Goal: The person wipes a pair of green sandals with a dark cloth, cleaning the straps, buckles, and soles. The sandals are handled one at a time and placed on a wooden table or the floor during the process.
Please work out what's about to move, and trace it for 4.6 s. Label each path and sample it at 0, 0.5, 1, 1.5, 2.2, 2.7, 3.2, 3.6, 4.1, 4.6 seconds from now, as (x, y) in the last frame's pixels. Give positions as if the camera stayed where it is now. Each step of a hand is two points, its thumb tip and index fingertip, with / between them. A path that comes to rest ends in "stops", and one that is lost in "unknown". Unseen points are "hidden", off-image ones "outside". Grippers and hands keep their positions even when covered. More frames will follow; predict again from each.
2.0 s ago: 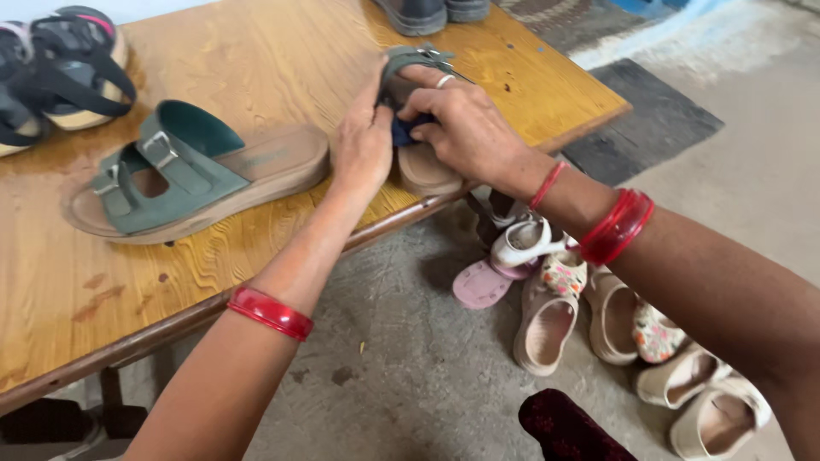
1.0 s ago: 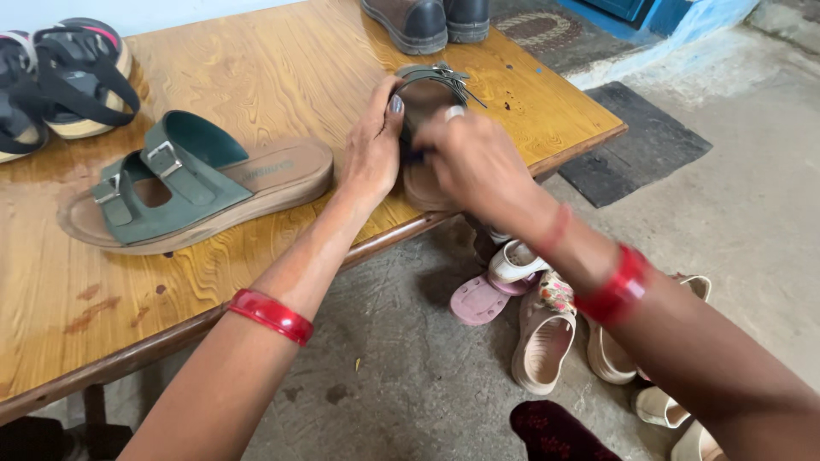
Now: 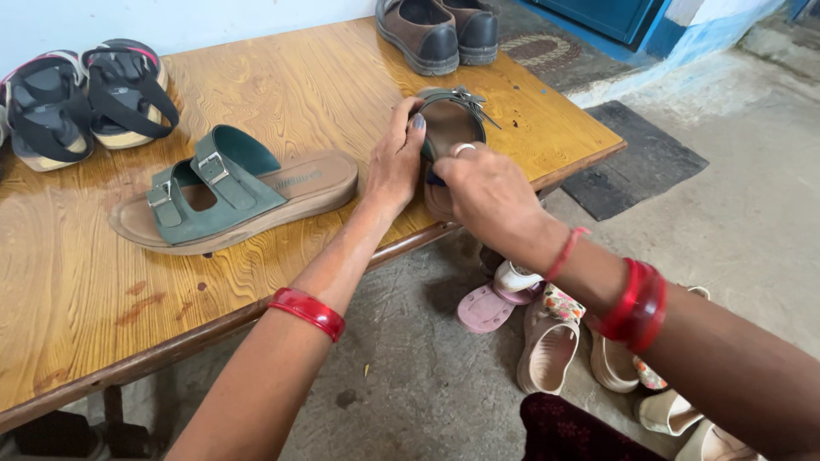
dark navy cloth: (434, 178) (438, 185) (436, 177) (434, 192) (437, 184) (457, 183) (468, 189) (490, 204) (490, 195) (491, 183)
right hand: (464, 177)/(452, 174) (463, 187)/(448, 185) (459, 178)/(436, 171) (453, 191)/(432, 183) (448, 184)/(433, 173) (480, 180)/(455, 171) (485, 185)/(462, 178) (498, 198)/(479, 198) (494, 193)/(476, 188) (493, 183)/(476, 180)

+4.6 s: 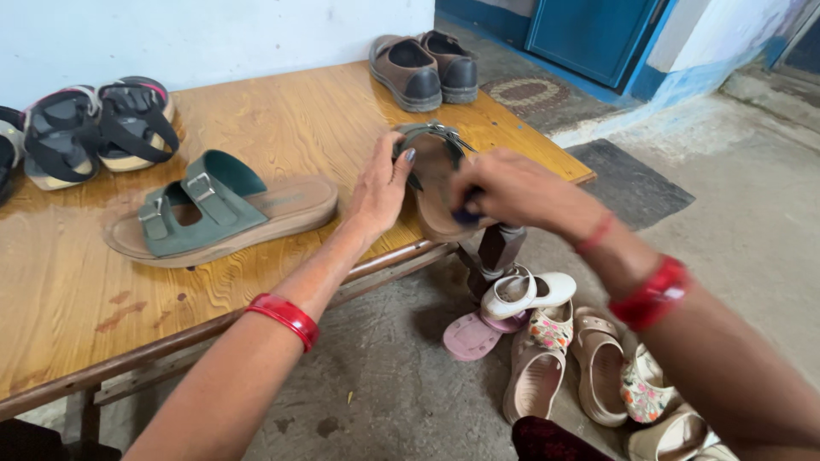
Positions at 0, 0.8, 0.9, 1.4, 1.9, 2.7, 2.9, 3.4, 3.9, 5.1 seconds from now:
green buckled sandal: (437, 179) (435, 180) (437, 180) (439, 181) (439, 179) (437, 178) (434, 176) (418, 181) (417, 188) (411, 189)
dark navy cloth: (469, 206) (458, 221) (479, 208) (465, 208) (463, 196) (452, 230) (467, 205) (428, 205) hidden (434, 125)
left hand: (410, 153)/(402, 138) (408, 152)/(401, 139) (407, 152)/(401, 139) (408, 151)/(400, 136) (409, 149)/(401, 134) (415, 171)/(400, 130) (402, 163)/(388, 139) (383, 168)/(389, 162) (386, 176)/(395, 165) (388, 176)/(394, 168)
right hand: (470, 206)/(455, 203) (473, 215)/(453, 220) (485, 203)/(463, 205) (466, 204)/(449, 203) (462, 201)/(446, 195) (462, 265)/(437, 256) (483, 226)/(467, 216) (435, 207)/(423, 193) (432, 212)/(414, 207) (450, 148)/(434, 140)

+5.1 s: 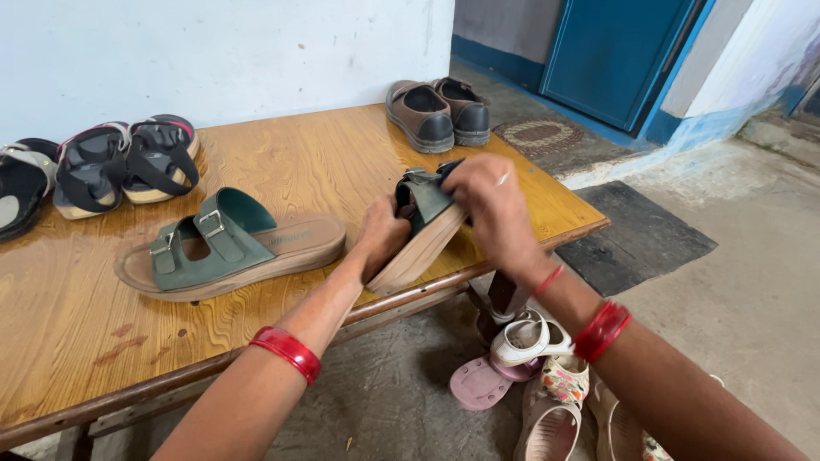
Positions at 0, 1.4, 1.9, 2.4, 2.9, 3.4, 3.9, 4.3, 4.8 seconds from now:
green buckled sandal: (425, 228) (433, 227) (433, 223) (433, 223) (432, 222) (442, 226) (457, 234) (438, 241) (434, 241)
dark navy cloth: (450, 173) (416, 219) (402, 244) (412, 240) (427, 230) (525, 187) (534, 218) (497, 257) (464, 202)
left hand: (403, 214)/(409, 206) (409, 219)/(404, 215) (418, 218)/(402, 212) (417, 217)/(404, 210) (413, 216)/(403, 212) (411, 194)/(426, 179) (445, 170)/(457, 165) (459, 204)/(439, 190) (419, 214)/(415, 197)
right hand: (464, 195)/(449, 187) (450, 254)/(423, 247) (439, 280)/(411, 267) (451, 272)/(417, 263) (461, 254)/(435, 250) (527, 161)/(520, 153) (545, 199)/(536, 194) (489, 237)/(487, 232) (453, 204)/(447, 197)

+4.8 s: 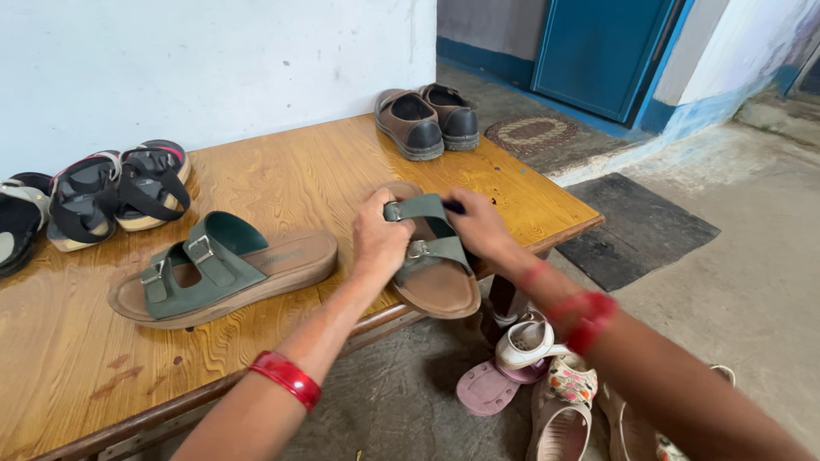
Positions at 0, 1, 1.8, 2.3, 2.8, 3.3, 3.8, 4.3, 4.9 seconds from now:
green buckled sandal: (425, 248) (448, 253) (312, 178) (288, 176) (269, 182) (269, 211) (229, 230) (200, 243) (400, 273)
green buckled sandal: (224, 273) (224, 273) (224, 273) (224, 273) (224, 273) (224, 273) (203, 323) (131, 331) (289, 326)
dark navy cloth: (454, 207) (516, 209) (450, 219) (434, 226) (437, 228) (439, 229) (441, 228) (441, 232) (439, 252)
left hand: (408, 222)/(403, 205) (443, 300)/(423, 232) (296, 199)/(307, 134) (265, 178)/(269, 154) (240, 179)/(248, 167) (233, 206)/(238, 198) (214, 242)/(183, 245) (151, 236)/(149, 236) (319, 238)/(341, 234)
right hand: (443, 210)/(437, 204) (517, 226)/(485, 195) (460, 233)/(438, 210) (448, 235)/(425, 220) (447, 238)/(424, 220) (449, 240)/(427, 220) (452, 240)/(431, 221) (452, 241)/(432, 224) (403, 266)/(402, 209)

